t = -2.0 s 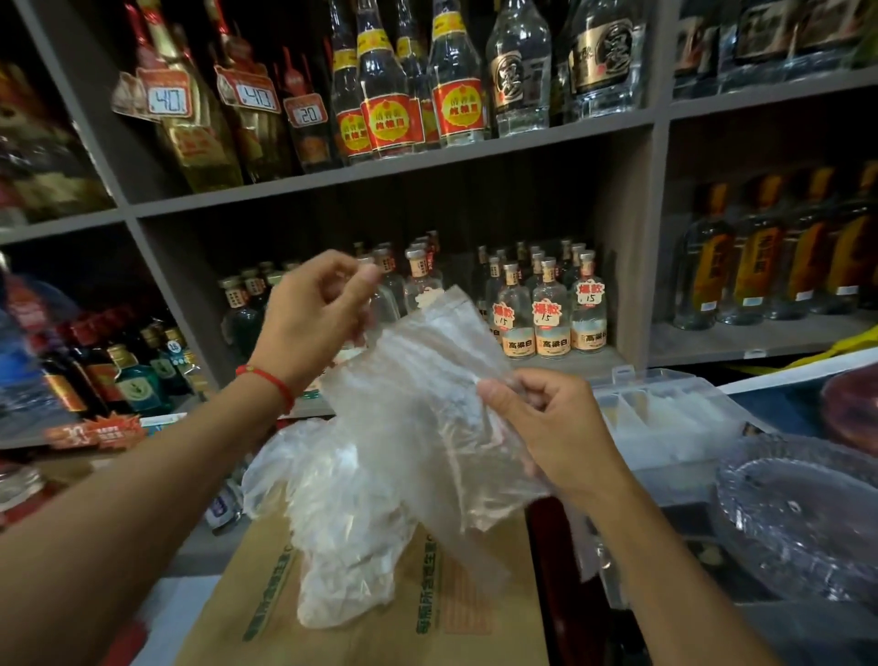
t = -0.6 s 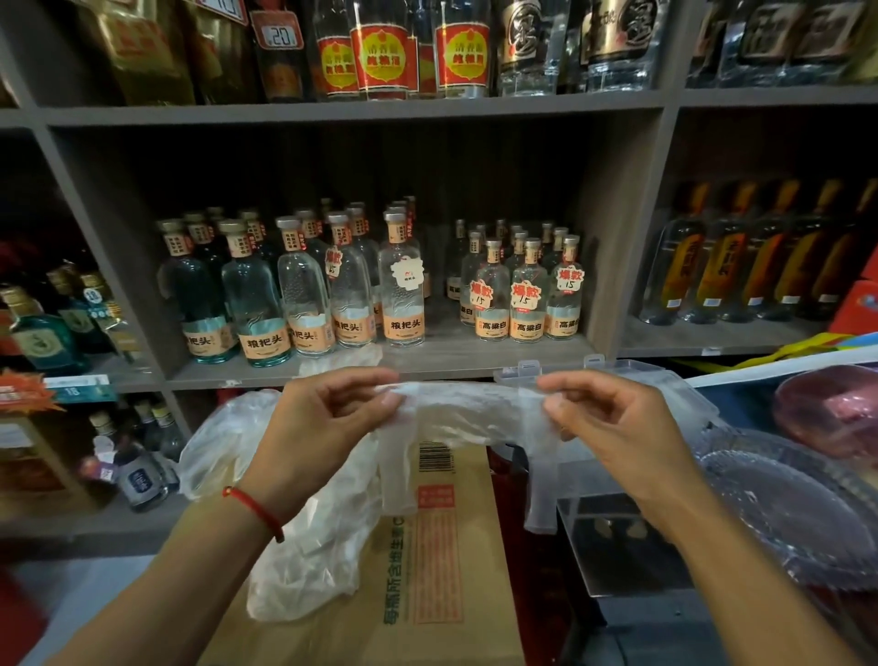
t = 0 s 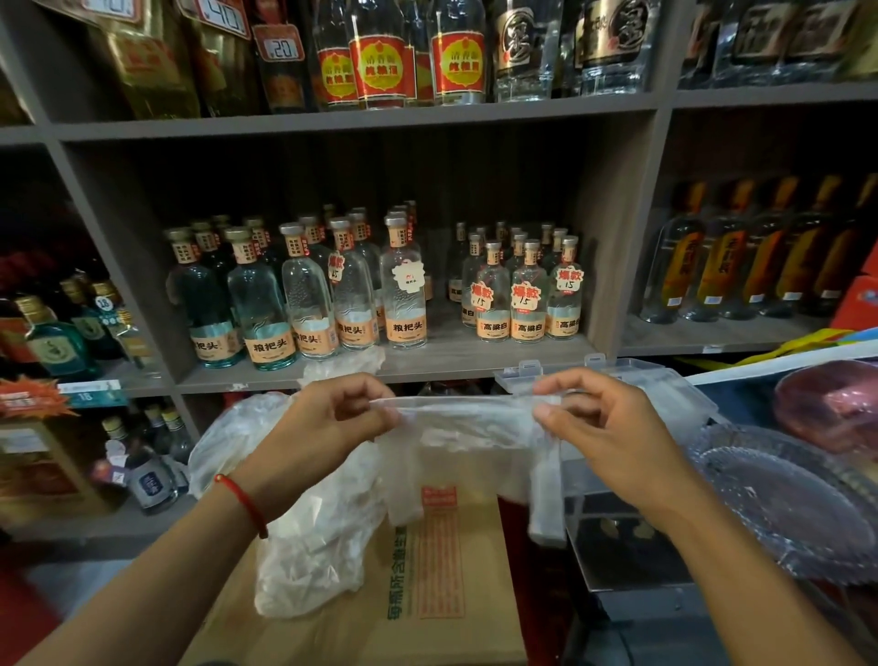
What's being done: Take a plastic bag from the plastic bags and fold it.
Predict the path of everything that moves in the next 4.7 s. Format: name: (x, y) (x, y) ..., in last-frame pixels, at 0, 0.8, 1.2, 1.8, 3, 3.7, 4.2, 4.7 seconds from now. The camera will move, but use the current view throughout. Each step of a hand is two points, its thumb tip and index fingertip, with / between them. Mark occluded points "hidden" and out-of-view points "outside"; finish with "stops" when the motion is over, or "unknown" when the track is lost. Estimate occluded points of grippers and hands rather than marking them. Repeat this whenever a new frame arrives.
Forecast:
translucent plastic bag: (469, 442) (478, 482) (483, 484) (490, 519) (473, 493) (482, 502) (499, 510) (493, 513)
left hand: (396, 415)/(396, 418) (403, 399)/(394, 448) (398, 413)/(412, 448) (442, 479)/(444, 444) (424, 466)/(426, 467) (466, 494)/(457, 461) (452, 483)/(456, 473) (441, 476)/(446, 465)
right hand: (535, 409)/(532, 396) (544, 390)/(566, 440) (540, 384)/(540, 417) (537, 396)/(519, 433) (509, 453)/(510, 436) (476, 473)/(474, 470) (493, 454)/(490, 448) (466, 496)/(465, 467)

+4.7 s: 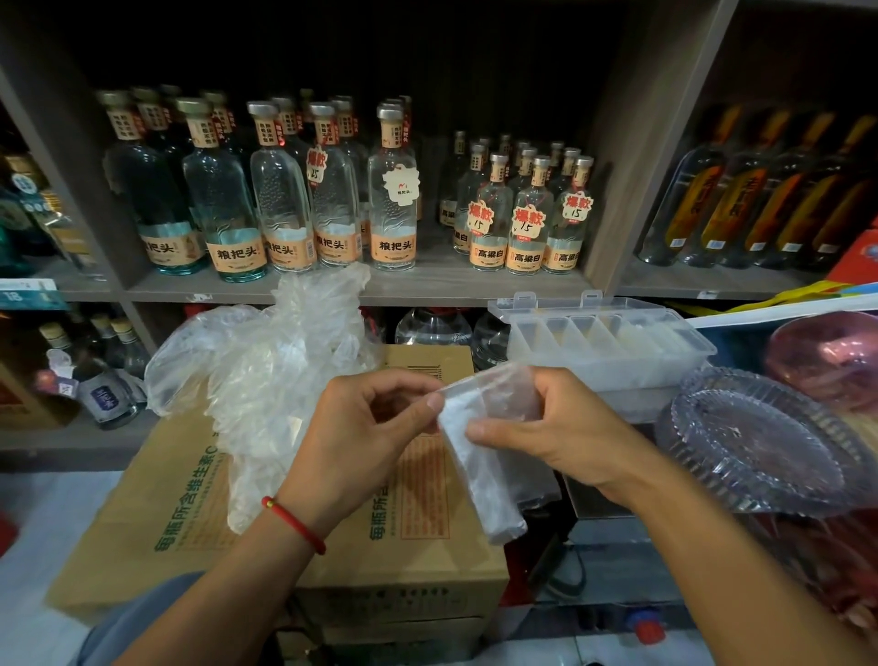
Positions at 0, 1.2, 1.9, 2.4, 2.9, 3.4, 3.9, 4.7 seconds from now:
translucent plastic bag: (494, 442) (480, 409) (477, 420) (492, 402) (461, 404) (451, 394) (455, 399) (445, 396)
left hand: (439, 402)/(445, 391) (443, 413)/(446, 397) (432, 401)/(442, 370) (443, 425)/(460, 403) (425, 372)/(431, 408) (414, 361)/(428, 389) (422, 363)/(439, 389) (415, 361)/(432, 384)
right hand: (467, 424)/(465, 394) (501, 405)/(487, 378) (459, 422)/(464, 374) (473, 400)/(485, 359) (451, 356)/(459, 360) (431, 358)/(439, 369) (433, 359)/(440, 367) (460, 347)/(460, 368)

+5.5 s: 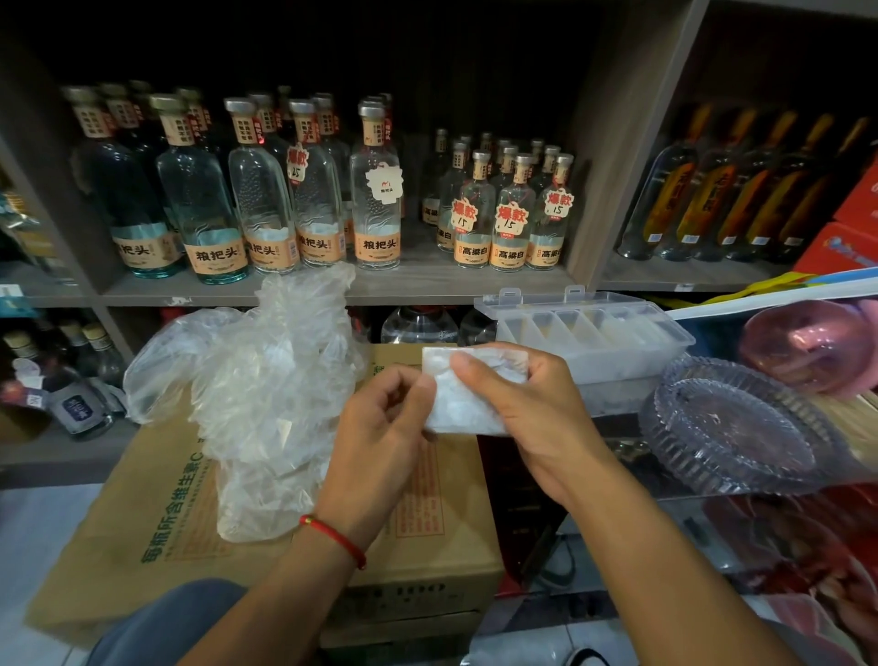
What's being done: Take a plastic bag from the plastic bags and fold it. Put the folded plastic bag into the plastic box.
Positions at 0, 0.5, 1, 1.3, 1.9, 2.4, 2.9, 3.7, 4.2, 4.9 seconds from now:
translucent plastic bag: (469, 390) (469, 394) (482, 418) (486, 438) (466, 417) (460, 393) (449, 390) (481, 389) (576, 363) (620, 313)
left hand: (428, 375)/(438, 403) (432, 381)/(438, 403) (455, 395)/(464, 419) (466, 407)/(483, 427) (497, 455)/(508, 468) (427, 374)/(451, 401) (420, 362)/(433, 392) (453, 354)/(462, 378) (570, 326)/(560, 352) (598, 300)/(602, 295)
right hand: (454, 354)/(453, 351) (485, 353)/(461, 349) (488, 382)/(471, 352) (477, 386)/(458, 348) (462, 390)/(447, 373) (453, 356)/(453, 382) (440, 354)/(435, 390) (476, 359)/(461, 379) (590, 358)/(584, 361) (636, 317)/(633, 319)

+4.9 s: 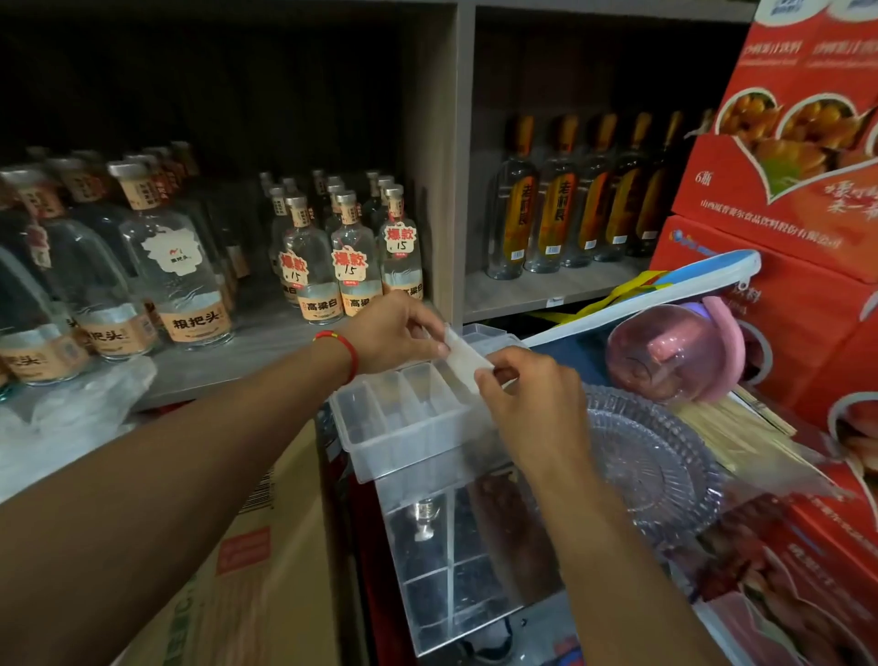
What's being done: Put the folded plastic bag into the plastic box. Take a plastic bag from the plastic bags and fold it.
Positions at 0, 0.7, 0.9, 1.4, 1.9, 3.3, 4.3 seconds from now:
translucent plastic bag: (466, 363) (456, 393) (429, 393) hidden hidden hidden hidden
translucent plastic bag: hidden hidden hidden hidden (12, 491) (169, 553) (190, 587)
left hand: (445, 348)/(450, 341) (396, 352)/(451, 344) (346, 366)/(387, 347) outside outside (139, 505)/(158, 500) (91, 499)/(95, 495)
right hand: (482, 364)/(482, 366) (490, 384)/(480, 385) (451, 369)/(442, 369) (64, 573)/(90, 499) outside (177, 577)/(169, 481) (299, 461)/(283, 453)

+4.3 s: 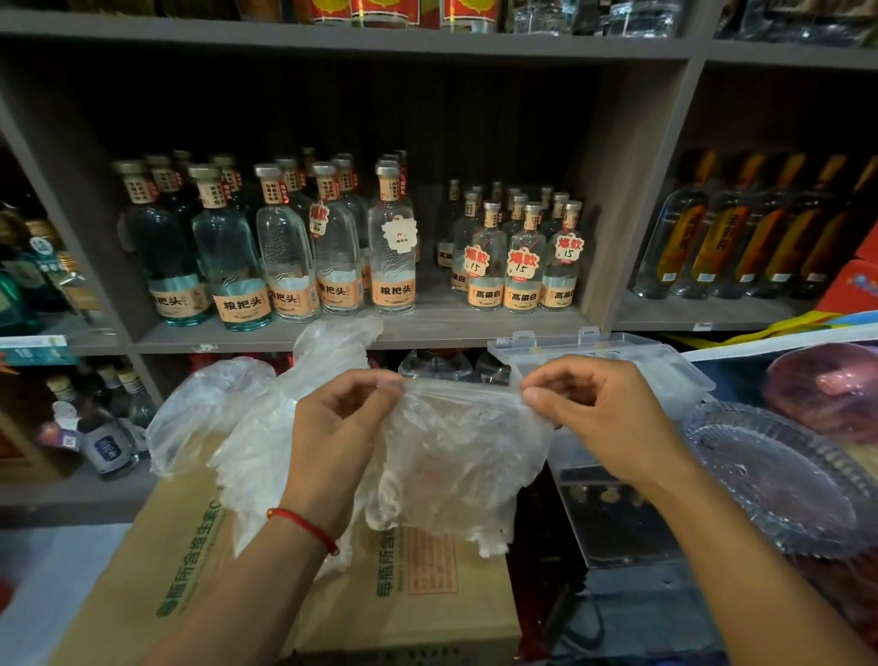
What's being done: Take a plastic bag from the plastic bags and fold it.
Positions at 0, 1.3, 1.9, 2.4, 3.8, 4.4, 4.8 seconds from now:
translucent plastic bag: (450, 460) (400, 451) (407, 430) (418, 439) (433, 400) (432, 405) (427, 407)
left hand: (394, 387)/(402, 384) (360, 364)/(360, 372) (319, 355)/(322, 360) (322, 353)/(327, 369) (375, 384)/(381, 376) (361, 379)/(370, 379) (332, 367)/(346, 375)
right hand: (524, 396)/(521, 386) (490, 440)/(489, 417) (558, 403)/(549, 387) (588, 369)/(578, 352) (529, 380)/(513, 356) (526, 377)/(524, 357) (568, 359)/(564, 363)

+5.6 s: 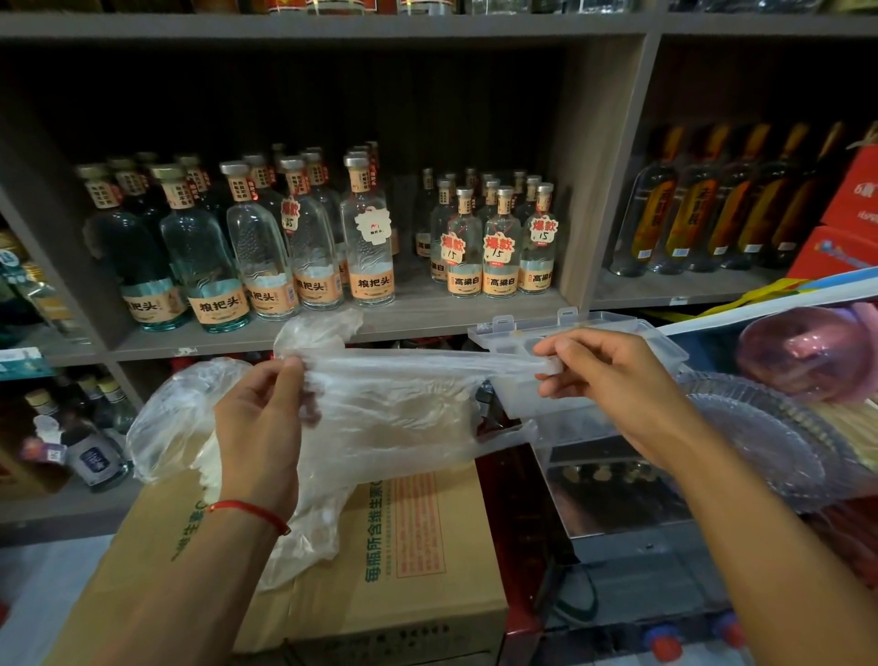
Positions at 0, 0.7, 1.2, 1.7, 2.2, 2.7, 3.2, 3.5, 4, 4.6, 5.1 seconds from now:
translucent plastic bag: (398, 415) (408, 432) (457, 522) (455, 531) (448, 529) (447, 527) (444, 529) (447, 531) (475, 492) (467, 429) (434, 384)
left hand: (294, 359)/(311, 366) (337, 370)/(312, 345) (484, 393)/(485, 390) (472, 400)/(466, 382) (462, 399)/(463, 392) (443, 380)/(464, 396) (457, 394)/(462, 387) (464, 398)/(464, 374) (444, 453)/(438, 432) (360, 372)/(369, 377) (300, 317)/(314, 338)
right hand: (557, 344)/(536, 349) (551, 369)/(543, 370) (516, 398)/(500, 378) (499, 397)/(498, 395) (478, 413)/(480, 398) (481, 399)/(484, 390) (474, 394)/(476, 384) (484, 390)/(480, 377) (598, 342)/(590, 337) (605, 343)/(598, 345) (594, 326)/(584, 324)

